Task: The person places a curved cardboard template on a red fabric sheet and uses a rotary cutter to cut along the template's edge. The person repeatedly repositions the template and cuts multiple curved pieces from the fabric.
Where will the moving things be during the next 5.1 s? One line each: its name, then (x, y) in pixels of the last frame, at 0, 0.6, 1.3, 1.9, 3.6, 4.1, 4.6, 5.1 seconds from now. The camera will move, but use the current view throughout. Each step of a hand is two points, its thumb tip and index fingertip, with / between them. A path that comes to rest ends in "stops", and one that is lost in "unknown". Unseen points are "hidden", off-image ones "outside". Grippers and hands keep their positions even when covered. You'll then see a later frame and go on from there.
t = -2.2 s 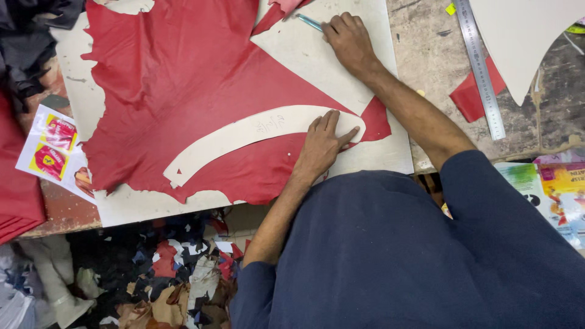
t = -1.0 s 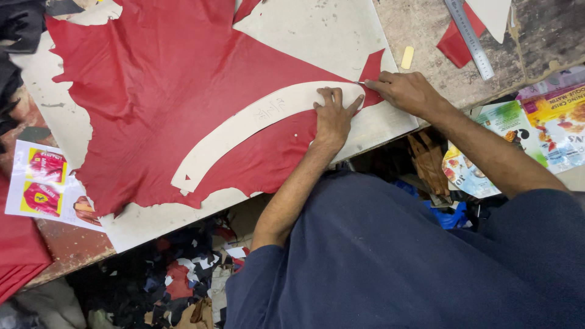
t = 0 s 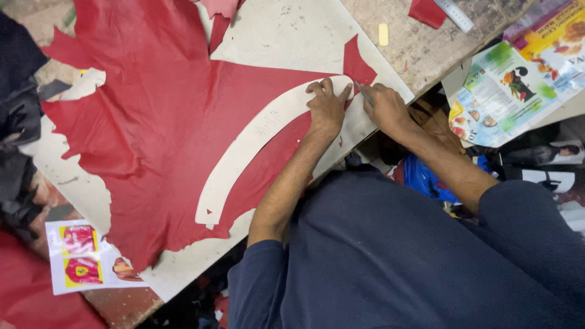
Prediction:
curved cardboard template: (257, 133) (257, 133) (257, 133) (260, 122) (252, 126) (257, 124) (252, 127) (247, 129)
blue-handled cutting knife: (365, 93) (380, 83) (378, 39) (233, 171) (310, 91) (358, 81) (319, 58) (310, 89)
left hand: (333, 106)/(348, 83) (333, 104)/(350, 81) (245, 142)/(243, 133) (211, 196)/(206, 182) unknown
right hand: (366, 101)/(361, 88) (386, 98)/(377, 88) (389, 46)/(378, 33) (240, 166)/(229, 172) (313, 94)/(305, 96) (362, 85)/(351, 84) (331, 63)/(317, 61) (310, 98)/(304, 88)

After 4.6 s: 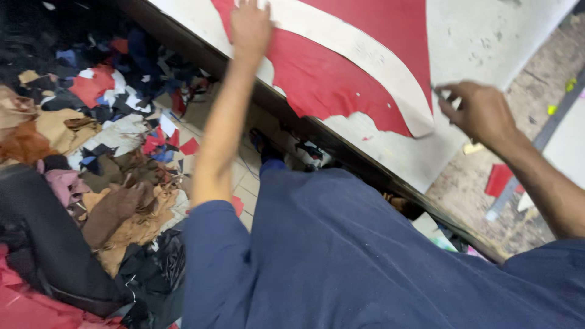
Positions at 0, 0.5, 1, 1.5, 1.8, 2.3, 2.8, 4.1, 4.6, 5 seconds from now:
blue-handled cutting knife: (441, 94) (403, 97) (420, 145) (417, 145) (417, 144) (418, 143) (419, 142) (455, 121) (353, 51) (304, 93)
right hand: (438, 108)/(436, 94) (394, 99)/(403, 90) (409, 144)/(419, 131) (407, 141)/(417, 130) (407, 141)/(417, 130) (408, 140)/(418, 129) (410, 141)/(418, 131) (447, 126)/(456, 119) (349, 59)/(351, 46) (306, 97)/(303, 77)

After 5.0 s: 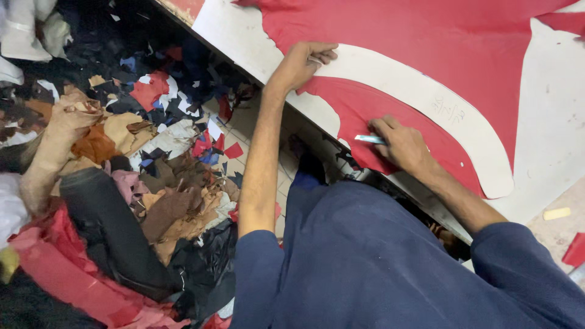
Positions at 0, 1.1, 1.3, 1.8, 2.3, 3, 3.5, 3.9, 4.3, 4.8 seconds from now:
blue-handled cutting knife: (371, 140) (448, 116) (450, 106) (326, 37) (319, 38) (378, 44) (438, 76) (475, 112) (499, 180) (496, 171)
left hand: (315, 66)/(336, 44) (306, 80)/(316, 61) (322, 74)/(318, 63) (384, 79)/(329, 50) (389, 82)/(331, 49) (389, 83)/(325, 48) (381, 78)/(318, 45) (377, 78)/(314, 45) (374, 79)/(313, 45) (372, 78)/(327, 45)
right hand: (372, 144)/(371, 124) (434, 120)/(442, 99) (441, 115)/(450, 92) (346, 42)/(325, 33) (343, 39)/(317, 36) (389, 56)/(377, 43) (448, 90)/(438, 75) (481, 124)/(474, 110) (497, 188)/(499, 170) (490, 180)/(496, 163)

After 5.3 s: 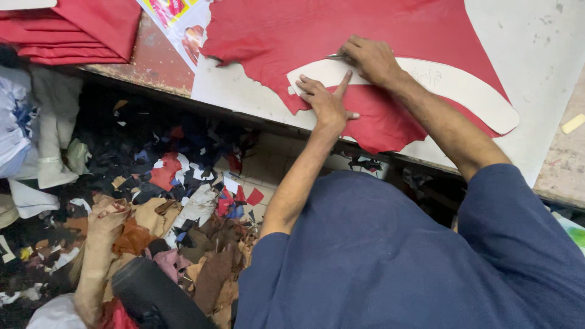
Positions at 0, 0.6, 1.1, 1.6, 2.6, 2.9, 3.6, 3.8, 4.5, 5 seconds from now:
curved cardboard template: (409, 73) (409, 73) (409, 73) (409, 73) (407, 76) (421, 76) outside outside outside (382, 64)
blue-handled cutting knife: (340, 57) (376, 62) (495, 92) (434, 111) (331, 125) (498, 126) (444, 87) (582, 70) (457, 78) (437, 51)
curved red leather strip: hidden hidden hidden hidden hidden hidden (421, 79) (484, 55) outside hidden
left hand: (355, 116)/(348, 69) (348, 126)/(345, 76) (345, 126)/(343, 76) (303, 72)/(319, 68) (323, 78)/(330, 59) (333, 73)/(330, 58) (273, 10)/outside (275, 11)/outside (312, 63)/(312, 47) (352, 82)/(337, 69)
right hand: (348, 59)/(344, 53) (389, 67)/(378, 60) (506, 100)/(497, 95) (444, 123)/(441, 112) (344, 133)/(340, 122) (475, 130)/(488, 123) (442, 92)/(452, 86) (543, 72)/(548, 78) (446, 82)/(430, 81) (432, 65)/(426, 57)

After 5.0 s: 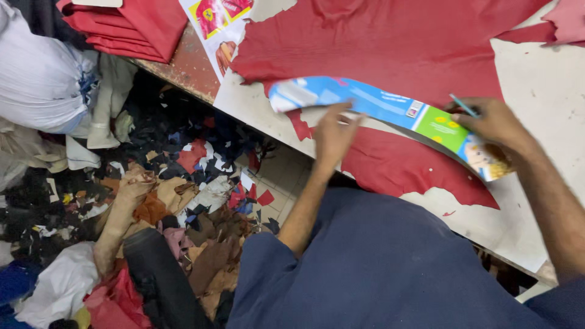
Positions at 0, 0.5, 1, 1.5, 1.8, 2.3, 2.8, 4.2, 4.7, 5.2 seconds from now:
curved cardboard template: (398, 110) (389, 78) (391, 84) (391, 84) (388, 83) (377, 81) (374, 72) stops
blue-handled cutting knife: (463, 106) (464, 80) (359, 88) (344, 93) (332, 98) (480, 150) (527, 144) (536, 139) (532, 137) (363, 95)
large red leather sheet: (384, 46) (384, 46) (375, 36) (358, 33) (376, 26) (376, 26) (378, 20) (392, 21) (388, 28) (372, 31)
left hand: (361, 123)/(350, 107) (280, 77)/(266, 77) (273, 90)/(249, 75) (276, 106)/(241, 81) (277, 110)/(282, 94) (279, 109)/(279, 94) (275, 108)/(276, 93) (295, 93)/(318, 72) (294, 93)/(313, 70) (286, 121)/(286, 106)
right hand: (455, 119)/(451, 109) (459, 87)/(463, 79) (359, 97)/(353, 76) (351, 96)/(337, 82) (349, 102)/(336, 83) (472, 150)/(491, 131) (513, 146)/(523, 143) (517, 139)/(522, 151) (515, 141)/(532, 142) (370, 104)/(358, 81)

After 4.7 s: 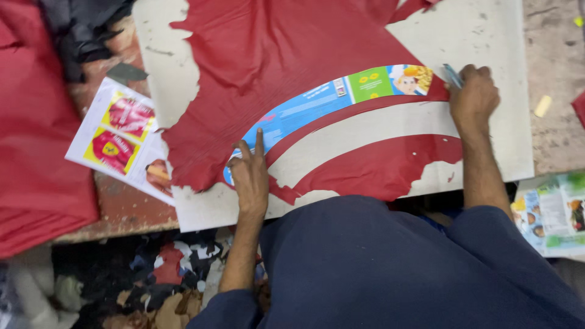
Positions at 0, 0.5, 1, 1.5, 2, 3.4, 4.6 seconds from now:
blue-handled cutting knife: (453, 76) (312, 124) (277, 138) (276, 140) (275, 141) (431, 99) (435, 85)
large red leather sheet: (288, 55) (284, 69) (278, 71) (282, 73) (280, 72) (287, 66) (287, 66)
left hand: (249, 160)/(252, 130) (261, 190)/(252, 178) (266, 183)/(268, 175) (224, 173)/(205, 180) (219, 176)/(215, 186) (238, 192)/(231, 175) (233, 185)/(231, 171)
right hand: (444, 86)/(456, 79) (322, 127)/(301, 116) (279, 142)/(260, 134) (279, 141)/(261, 132) (277, 142)/(258, 132) (422, 102)/(426, 85) (423, 98)/(428, 79)

